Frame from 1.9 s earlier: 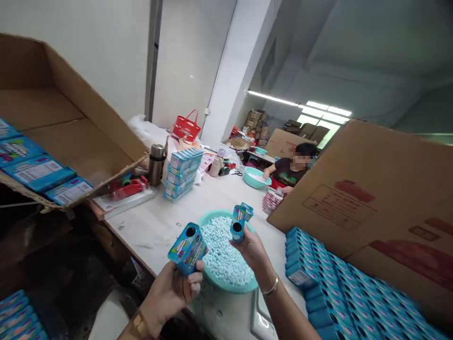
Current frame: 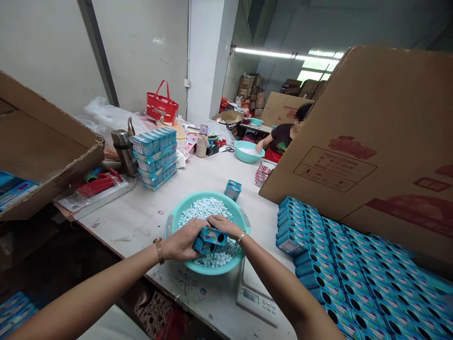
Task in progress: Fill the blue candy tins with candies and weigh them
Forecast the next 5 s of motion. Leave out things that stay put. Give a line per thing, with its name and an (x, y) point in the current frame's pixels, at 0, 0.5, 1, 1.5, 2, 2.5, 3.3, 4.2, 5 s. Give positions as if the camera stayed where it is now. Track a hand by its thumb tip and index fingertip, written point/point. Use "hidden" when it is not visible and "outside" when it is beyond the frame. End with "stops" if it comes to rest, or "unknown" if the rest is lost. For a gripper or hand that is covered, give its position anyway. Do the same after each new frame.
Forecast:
blue candy tin: (203, 246) (178, 195) (187, 200) (206, 233) (205, 215) stops
blue candy tin: (212, 237) (183, 214) (189, 218) (207, 226) (208, 223) (204, 222) (204, 222) (203, 230) (207, 223)
left hand: (200, 251)/(213, 225) (178, 204)/(175, 198) (189, 209)/(180, 198) (202, 240)/(207, 221) (211, 227)/(207, 207) (208, 228)/(203, 206) (205, 229)/(203, 206) (204, 232)/(205, 213) (206, 227)/(203, 210)
right hand: (209, 217)/(209, 227) (179, 253)/(176, 244) (201, 232)/(196, 228) (225, 209)/(224, 206) (219, 198)/(216, 199) (214, 196)/(213, 197) (207, 201)/(205, 203) (207, 205)/(203, 207) (212, 201)/(211, 205)

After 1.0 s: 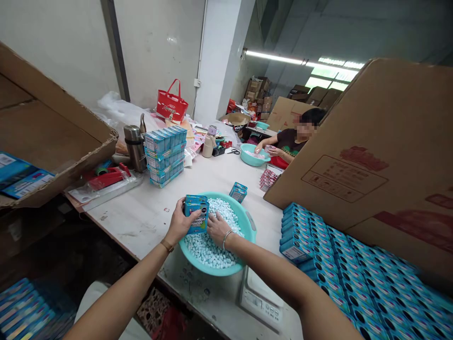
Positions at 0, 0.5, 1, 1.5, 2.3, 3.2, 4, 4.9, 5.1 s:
blue candy tin: (196, 199) (212, 233) (212, 216) (209, 214) (210, 213) (211, 219) (210, 216) (210, 214) (214, 214)
blue candy tin: (197, 217) (213, 227) (216, 224) (212, 222) (212, 223) (211, 230) (214, 224) (211, 223) (215, 223)
left hand: (199, 209)/(189, 197) (208, 240)/(213, 222) (218, 228)/(214, 207) (216, 229)/(212, 206) (213, 229)/(212, 207) (213, 233)/(213, 213) stops
right hand: (207, 232)/(202, 228) (231, 211)/(230, 208) (226, 200)/(223, 200) (223, 197)/(221, 198) (216, 202)/(214, 203) (216, 206)/(212, 207) (220, 202)/(218, 206) (225, 194)/(213, 202) (226, 194)/(212, 203)

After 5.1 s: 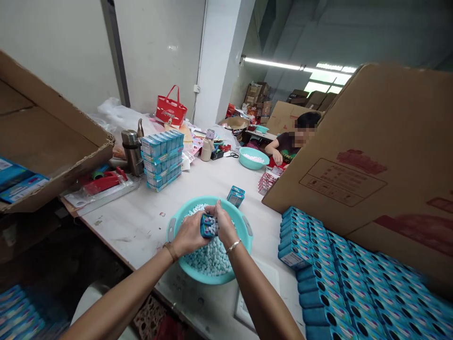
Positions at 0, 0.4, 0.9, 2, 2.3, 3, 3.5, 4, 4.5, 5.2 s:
blue candy tin: (209, 221) (206, 222) (215, 224) (302, 260) (303, 267) (291, 273) (291, 273) (291, 273) (288, 272) (281, 274)
blue candy tin: (209, 230) (205, 233) (211, 235) (272, 283) (274, 284) (216, 310) (220, 305) stops
handful of pale blue candies: hidden hidden hidden hidden hidden hidden (224, 228) (298, 254) (305, 270) (333, 298)
left hand: (208, 239)/(208, 217) (206, 240)/(204, 217) (212, 244)/(210, 220) (278, 302)/(264, 248) (278, 296)/(279, 278) (221, 319)/(219, 299) (225, 311)/(221, 294) (212, 328)/(209, 287) (284, 284)/(286, 268) (271, 270)/(268, 248)
right hand: (220, 201)/(206, 210) (227, 202)/(213, 205) (222, 206)/(213, 209) (303, 238)/(297, 238) (314, 255)/(307, 254) (209, 249)/(209, 240) (222, 212)/(220, 218) (298, 233)/(297, 240) (323, 252)/(310, 254) (352, 282)/(350, 287)

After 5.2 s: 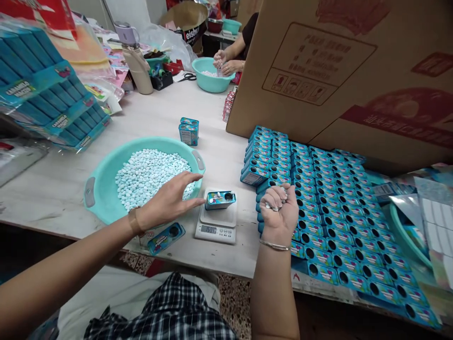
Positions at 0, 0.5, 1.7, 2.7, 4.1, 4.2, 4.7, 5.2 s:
blue candy tin: (220, 199) (220, 199) (230, 198) (225, 198) (187, 123) stops
blue candy tin: (166, 238) (166, 238) (166, 238) (166, 238) (166, 238) (166, 238) (170, 236) (181, 235)
handful of pale blue candies: (273, 202) (269, 201) (250, 188) (266, 195) (256, 191) (253, 194) (243, 199) (251, 202)
left hand: (205, 200)/(205, 178) (201, 196)/(208, 187) (241, 192)/(236, 193) (230, 201)/(232, 183) (187, 115)/(182, 118) (181, 116)/(173, 114) (167, 249)/(171, 227) (173, 245)/(179, 216)
right hand: (293, 184)/(289, 188) (283, 185)/(281, 190) (264, 167)/(260, 173) (276, 181)/(274, 184) (261, 179)/(261, 183) (260, 179)/(259, 184) (249, 182)/(248, 186) (259, 187)/(258, 191)

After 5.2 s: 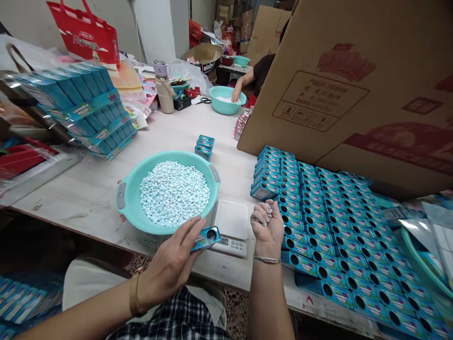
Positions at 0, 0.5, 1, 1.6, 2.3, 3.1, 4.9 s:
blue candy tin: (205, 239) (241, 210) (241, 210) (241, 212) (241, 209) (243, 209) (206, 136)
handful of pale blue candies: (266, 214) (273, 205) (271, 202) (264, 201) (284, 202) (263, 200) hidden
left hand: (197, 248)/(206, 220) (238, 219)/(239, 184) (239, 218)/(235, 184) (245, 218)/(245, 205) (227, 209)/(229, 186) (247, 213)/(250, 208) (208, 127)/(205, 126)
right hand: (274, 201)/(272, 204) (282, 190)/(278, 194) (281, 184)/(274, 190) (276, 184)/(267, 190) (296, 187)/(289, 192) (277, 184)/(267, 189) unknown

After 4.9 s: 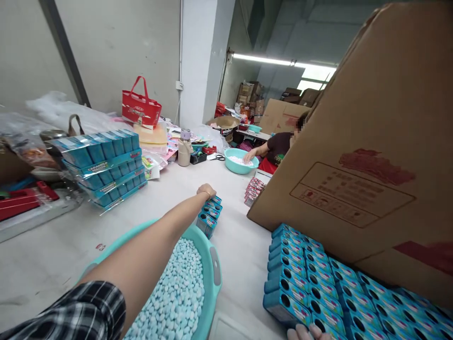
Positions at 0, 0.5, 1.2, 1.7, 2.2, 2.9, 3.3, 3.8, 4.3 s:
blue candy tin: hidden outside outside outside hidden outside outside (99, 310) (133, 305)
blue candy tin: hidden outside outside outside outside outside outside (124, 282) (145, 286)
left hand: (218, 193)/(214, 190) (155, 194)/(153, 189) outside outside unknown

